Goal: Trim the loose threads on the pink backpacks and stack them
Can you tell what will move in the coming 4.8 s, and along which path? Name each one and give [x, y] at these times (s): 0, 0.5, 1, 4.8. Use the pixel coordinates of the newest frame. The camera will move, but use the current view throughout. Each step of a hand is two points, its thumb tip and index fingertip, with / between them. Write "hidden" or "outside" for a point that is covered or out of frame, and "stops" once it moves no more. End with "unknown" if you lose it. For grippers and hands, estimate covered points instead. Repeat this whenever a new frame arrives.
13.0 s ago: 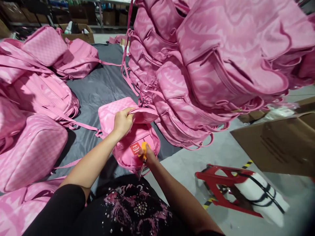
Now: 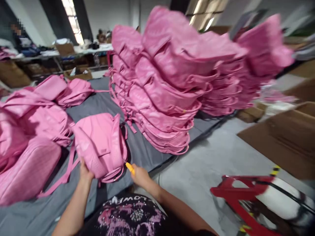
yellow-handled air blow gun: [130, 168] [136, 177] [124, 188] [134, 167]
pink backpack: [101, 146] [100, 142] [99, 140] [108, 153]
left hand: [83, 159]/[88, 154] [88, 152]/[94, 149] [89, 152]/[97, 149] [111, 136]/[108, 140]
right hand: [132, 173]/[132, 169] [135, 183]/[135, 180] [127, 195]/[128, 191] [134, 172]/[134, 171]

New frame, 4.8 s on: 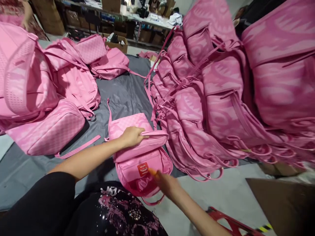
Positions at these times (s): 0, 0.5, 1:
yellow-handled air blow gun: [154, 172] [148, 168] [143, 164]
pink backpack: [139, 152] [133, 147] [141, 149]
left hand: [148, 135]/[143, 137] [138, 130]/[135, 133] [149, 134]/[144, 137]

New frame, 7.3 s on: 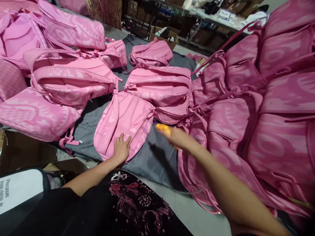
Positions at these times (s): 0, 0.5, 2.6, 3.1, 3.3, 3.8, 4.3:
yellow-handled air blow gun: [164, 129] [141, 170] [151, 211] [145, 203] [147, 204] [165, 214] [166, 214]
pink backpack: [124, 125] [125, 127] [140, 137] [142, 144] [142, 142] [150, 154] [161, 170]
left hand: [129, 144]/[131, 136] [100, 129]/[99, 129] [123, 143]/[131, 145] [134, 184]/[136, 168] [140, 178]/[152, 172] unknown
right hand: [156, 132]/[160, 136] [142, 173]/[147, 174] [147, 210]/[148, 210] [139, 206]/[137, 209] [142, 208]/[141, 210] [165, 221]/[163, 212] [165, 217]/[162, 214]

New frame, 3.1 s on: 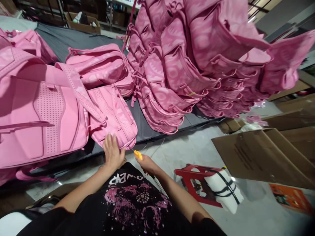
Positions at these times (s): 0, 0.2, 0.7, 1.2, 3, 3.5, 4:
yellow-handled air blow gun: [138, 155] [140, 155] [151, 149] [154, 152] hidden [152, 139] [136, 131]
pink backpack: [112, 117] [113, 118] [122, 121] [134, 124] [127, 109] [125, 112] [135, 108]
left hand: [123, 147]/[118, 137] [127, 144]/[132, 134] unknown
right hand: [136, 159]/[136, 163] [138, 159]/[138, 162] [153, 152]/[150, 150] [154, 154]/[153, 155] unknown

